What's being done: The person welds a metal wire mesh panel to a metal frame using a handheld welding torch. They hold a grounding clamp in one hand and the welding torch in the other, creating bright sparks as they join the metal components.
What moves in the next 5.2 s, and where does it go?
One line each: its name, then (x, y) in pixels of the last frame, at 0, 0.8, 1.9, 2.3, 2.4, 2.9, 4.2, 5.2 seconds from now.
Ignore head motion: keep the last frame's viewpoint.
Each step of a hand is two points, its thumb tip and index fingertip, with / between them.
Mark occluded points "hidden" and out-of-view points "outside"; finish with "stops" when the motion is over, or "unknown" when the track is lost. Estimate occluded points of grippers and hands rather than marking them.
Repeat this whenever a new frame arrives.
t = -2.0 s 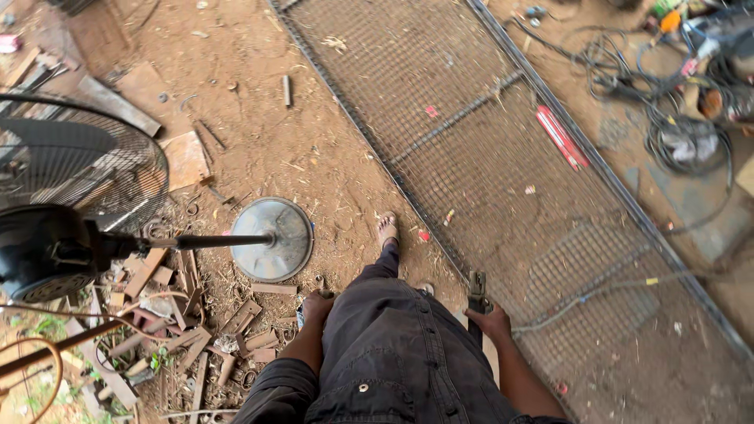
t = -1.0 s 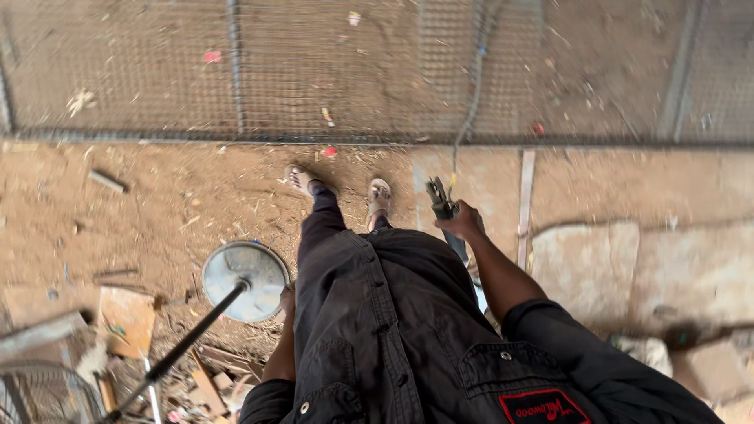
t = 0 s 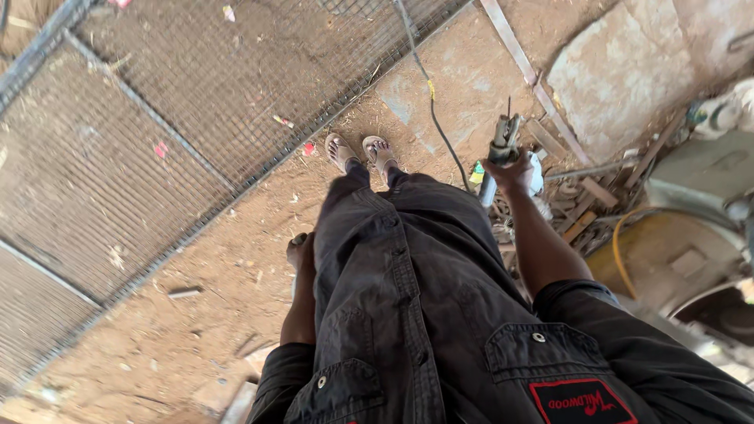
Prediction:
welding electrode holder with cable: (501, 155) (702, 92) outside outside outside outside outside outside
wooden-handled hammer: (298, 240) (333, 136) outside outside outside outside outside outside
left hand: (316, 230)/(306, 242) (351, 124)/(328, 131) outside outside outside outside outside outside
right hand: (482, 162)/(517, 146) (677, 91)/(721, 69) outside outside outside outside outside outside

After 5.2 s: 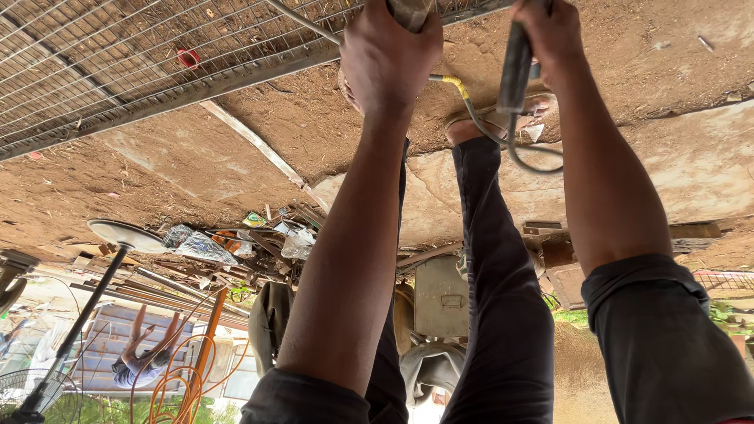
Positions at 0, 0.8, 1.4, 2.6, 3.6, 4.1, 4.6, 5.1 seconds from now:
welding electrode holder with cable: (517, 47) (513, 36) (519, 35) (511, 44) (526, 51) (508, 42) (516, 28) (512, 20)
wooden-handled hammer: (410, 11) (428, 11) (437, 11) (435, 22) (438, 25) (441, 21) (441, 7) (439, 15)
left hand: (420, 10)/(393, 2) (437, 13)/outside (443, 15)/outside (442, 24)/(418, 12) (445, 26)/(417, 7) (449, 23)/(419, 11) (454, 29)/(436, 14) (448, 39)/(432, 19)
right hand: (519, 11)/(527, 12) (504, 22)/(518, 6) (512, 22)/(526, 8) (503, 28)/(519, 9) (538, 4)/(543, 8) (499, 25)/(515, 17) (501, 23)/(522, 5) (496, 23)/outside

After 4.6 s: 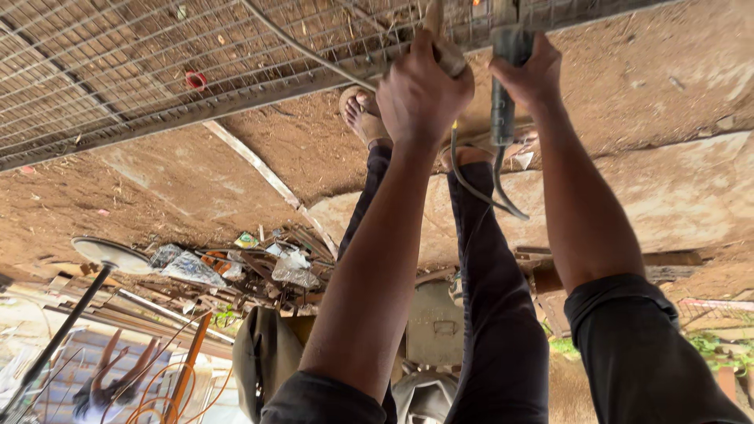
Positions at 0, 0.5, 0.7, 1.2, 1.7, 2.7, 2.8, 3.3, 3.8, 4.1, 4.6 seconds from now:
welding electrode holder with cable: (507, 65) (503, 57) (501, 57) (500, 58) (504, 55) (504, 54) (504, 52) (520, 44) (541, 63) (540, 121) (588, 190)
wooden-handled hammer: (441, 42) (439, 49) (440, 48) (444, 50) (442, 49) (443, 42) (443, 43) (443, 45) (424, 41) (425, 28) (425, 68)
left hand: (453, 62)/(436, 48) (446, 70)/(432, 52) (451, 72)/(433, 55) (458, 68)/(441, 58) (464, 67)/(441, 50) (463, 69)/(441, 49) (462, 70)/(439, 49) (456, 70)/(434, 38) (421, 59)/(411, 58) (427, 34)/(410, 42) (426, 106)/(412, 82)
right hand: (493, 60)/(512, 45) (489, 60)/(509, 40) (487, 61)/(508, 41) (484, 62)/(508, 39) (486, 61)/(507, 41) (486, 59)/(507, 46) (486, 58)/(508, 44) (501, 48)/(524, 35) (525, 65)/(538, 56) (534, 121)/(532, 106) (586, 191)/(576, 185)

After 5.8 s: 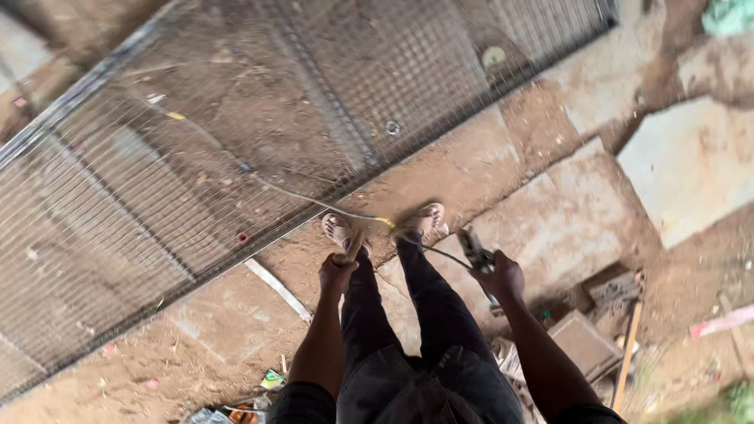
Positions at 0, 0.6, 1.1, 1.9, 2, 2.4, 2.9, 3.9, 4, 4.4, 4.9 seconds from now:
welding electrode holder with cable: (481, 261) (448, 239) (364, 236) (262, 199) (205, 171) outside outside outside outside outside outside
wooden-handled hammer: (350, 251) (292, 369) (330, 380) hidden hidden hidden (184, 284) (280, 237) (272, 228) (176, 218) (52, 207)
left hand: (356, 263)/(346, 259) (303, 363)/(299, 368) (334, 372)/(329, 373) (389, 319)/(393, 317) (386, 314)/(392, 312) (315, 286)/(329, 287) (186, 282)/(196, 286) (267, 209)/(288, 228) (260, 201)/(279, 216) (181, 191)/(202, 187) (48, 195)/(68, 214)
right hand: (468, 270)/(491, 260) (437, 240)/(451, 249) (363, 245)/(381, 247) (255, 188)/(276, 186) (203, 153)/(226, 155) outside outside outside outside outside unknown

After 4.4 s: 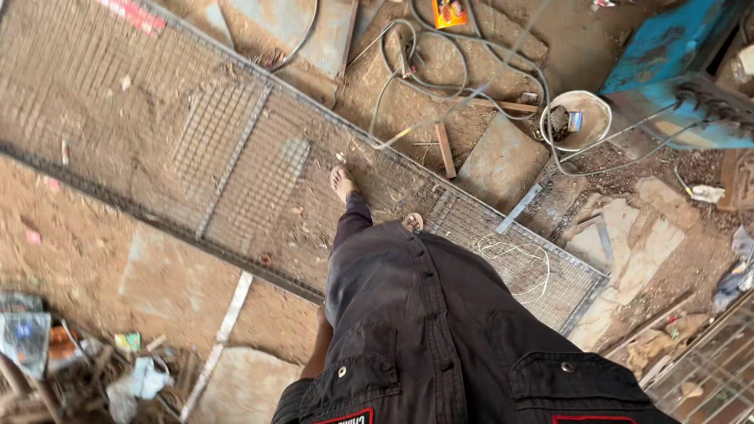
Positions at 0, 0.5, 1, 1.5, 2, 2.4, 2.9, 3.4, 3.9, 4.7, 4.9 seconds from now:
welding electrode holder with cable: (516, 63) (526, 47) (533, 36) (464, 48) (402, 39) (382, 36) (382, 32) (374, 36) (356, 34) (352, 49) (352, 50)
wooden-handled hammer: (309, 292) (268, 210) (323, 212) (351, 150) (347, 66) (351, 82) (353, 98) (356, 101) (351, 97) (299, 118) (294, 117)
left hand: (330, 287)/(336, 289) (281, 212)/(265, 217) (340, 208)/(319, 217) (382, 154)/(361, 155) (374, 77)/(359, 69) (360, 89)/(350, 79) (369, 98)/(357, 96) (376, 104)/(362, 99) (379, 97)/(361, 96) (307, 112)/(296, 117) (303, 112)/(295, 118)
right hand: (543, 107)/(561, 102) (647, 33)/(688, 23) (526, 47)/(544, 40) (478, 50)/(483, 45) (408, 44)/(412, 40) (389, 41)/(390, 37) (392, 36)/(393, 31) (382, 41)/(389, 34) (360, 38)/(367, 29) (356, 58)/(358, 51) (356, 58)/(359, 52)

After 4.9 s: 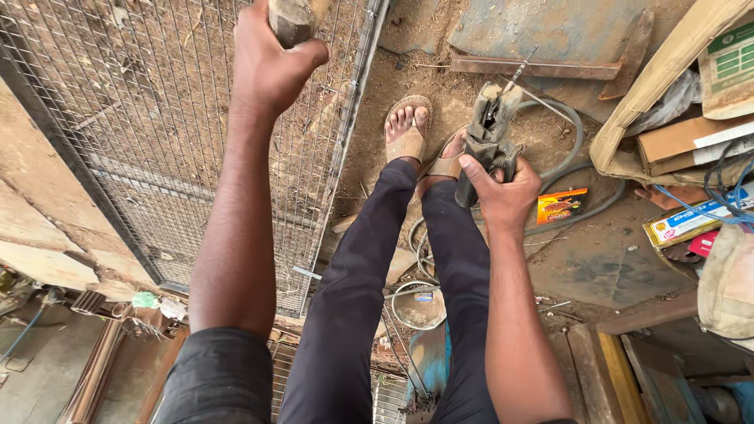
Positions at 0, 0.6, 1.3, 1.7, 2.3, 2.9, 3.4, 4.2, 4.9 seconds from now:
welding electrode holder with cable: (487, 144) (482, 137) (501, 188) (459, 160) (457, 166) (480, 51) outside outside outside
wooden-handled hammer: (295, 16) outside outside outside outside outside outside outside outside
right hand: (467, 160)/(481, 163) (457, 152)/(476, 142) (483, 191)/(493, 201) (430, 166)/(453, 152) (428, 189)/(456, 164) (455, 78)/(474, 53) (451, 1)/outside outside outside

